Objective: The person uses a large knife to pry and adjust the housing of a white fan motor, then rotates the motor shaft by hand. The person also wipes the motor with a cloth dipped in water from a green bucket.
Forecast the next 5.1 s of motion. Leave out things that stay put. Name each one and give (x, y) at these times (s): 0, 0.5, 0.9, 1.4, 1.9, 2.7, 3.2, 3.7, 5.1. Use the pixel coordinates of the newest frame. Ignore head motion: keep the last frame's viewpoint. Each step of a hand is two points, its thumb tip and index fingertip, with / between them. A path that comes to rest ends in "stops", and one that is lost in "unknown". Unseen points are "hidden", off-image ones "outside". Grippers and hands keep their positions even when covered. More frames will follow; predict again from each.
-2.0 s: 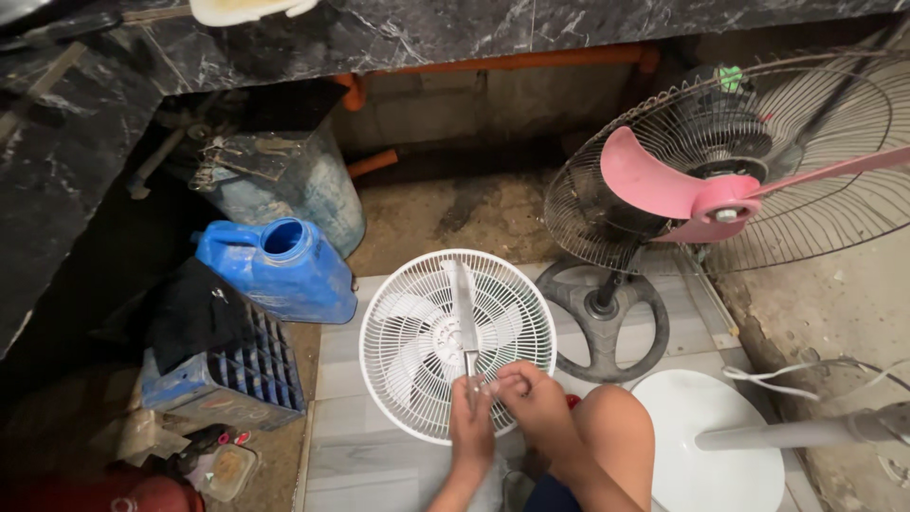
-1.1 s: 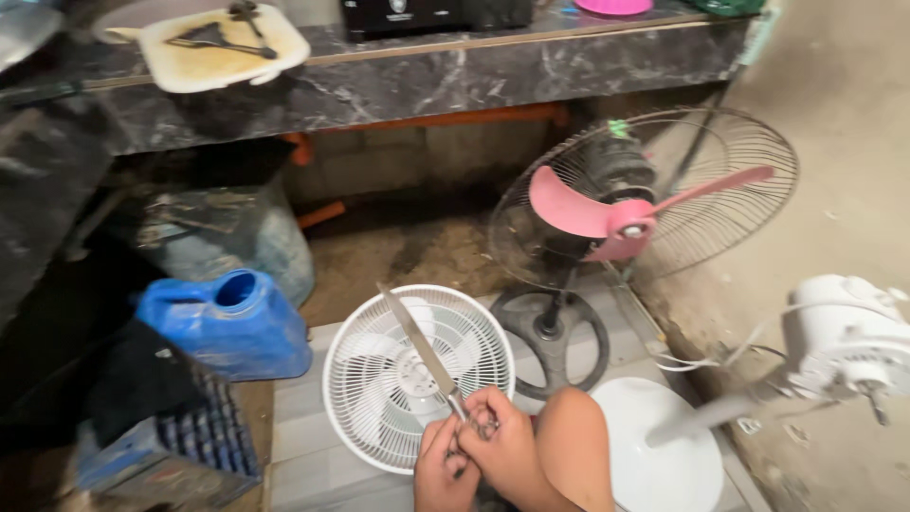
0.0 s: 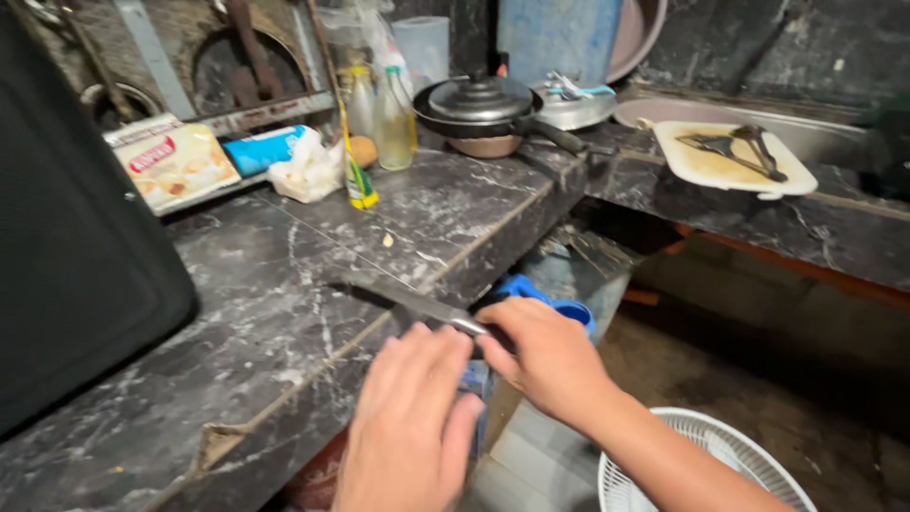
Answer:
large steel knife: (412, 303) (352, 270) (341, 283) (341, 283) hidden hidden hidden hidden hidden
left hand: (464, 405)/(458, 342) (398, 337)/(380, 284) (403, 326)/(384, 280) (505, 364)/(502, 319) outside outside outside outside outside
right hand: (483, 343)/(485, 323) (414, 311)/(385, 284) (410, 327)/(386, 266) (537, 385)/(530, 345) outside outside outside outside outside

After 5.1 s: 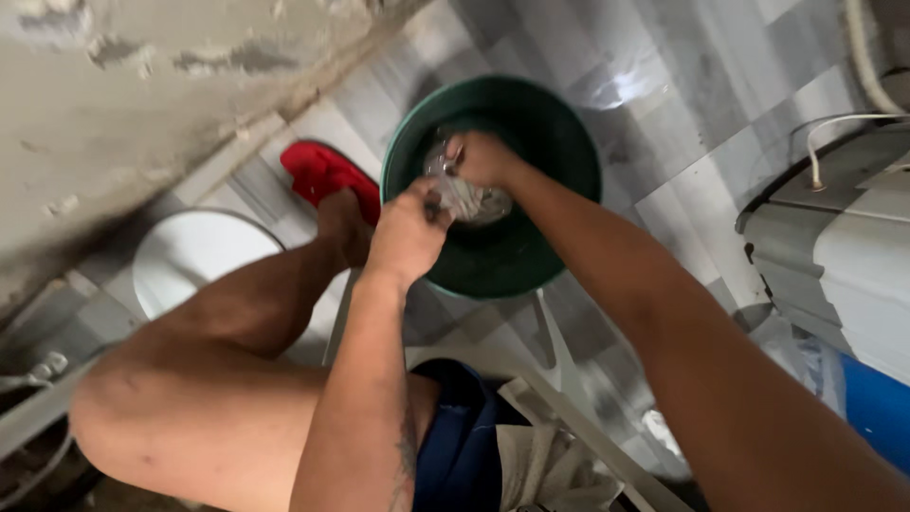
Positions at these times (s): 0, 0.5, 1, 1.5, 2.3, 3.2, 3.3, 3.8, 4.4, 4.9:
beige cloth: (472, 196) (453, 169) (460, 148) (447, 191) (445, 185) (479, 172) (485, 177) (489, 218) (481, 205) (489, 193)
left hand: (448, 215)/(439, 182) (449, 209)/(437, 177) (445, 208)/(439, 177) (441, 235)/(430, 171) (446, 200)/(445, 170) (451, 206)/(465, 184) (442, 206)/(458, 169) (469, 205)/(469, 185) (461, 206)/(455, 194) (481, 206)/(449, 187)
right hand: (450, 172)/(449, 164) (457, 159)/(459, 142) (464, 170)/(472, 151) (452, 215)/(446, 186) (458, 229)/(432, 174) (470, 186)/(463, 149) (478, 198)/(467, 155) (477, 237)/(471, 222) (465, 224)/(457, 194) (501, 194)/(487, 180)

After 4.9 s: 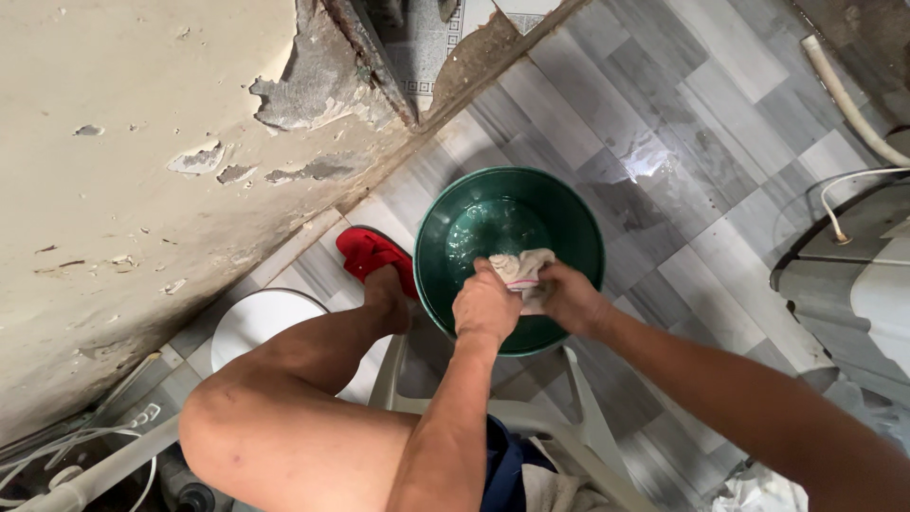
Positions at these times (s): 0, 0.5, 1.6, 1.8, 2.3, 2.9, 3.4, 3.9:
beige cloth: (523, 276) (525, 271) (520, 299) (518, 299) (512, 297) (361, 370) outside outside
left hand: (515, 288)/(485, 271) (494, 306)/(504, 265) (509, 295)/(509, 287) (506, 295)/(505, 288) (497, 312)/(499, 276) (352, 399)/(321, 341) outside outside
right hand: (535, 276)/(523, 263) (525, 302)/(506, 269) (508, 319)/(503, 292) (503, 314)/(507, 294) (506, 326)/(495, 284) (386, 361)/(353, 334) outside outside

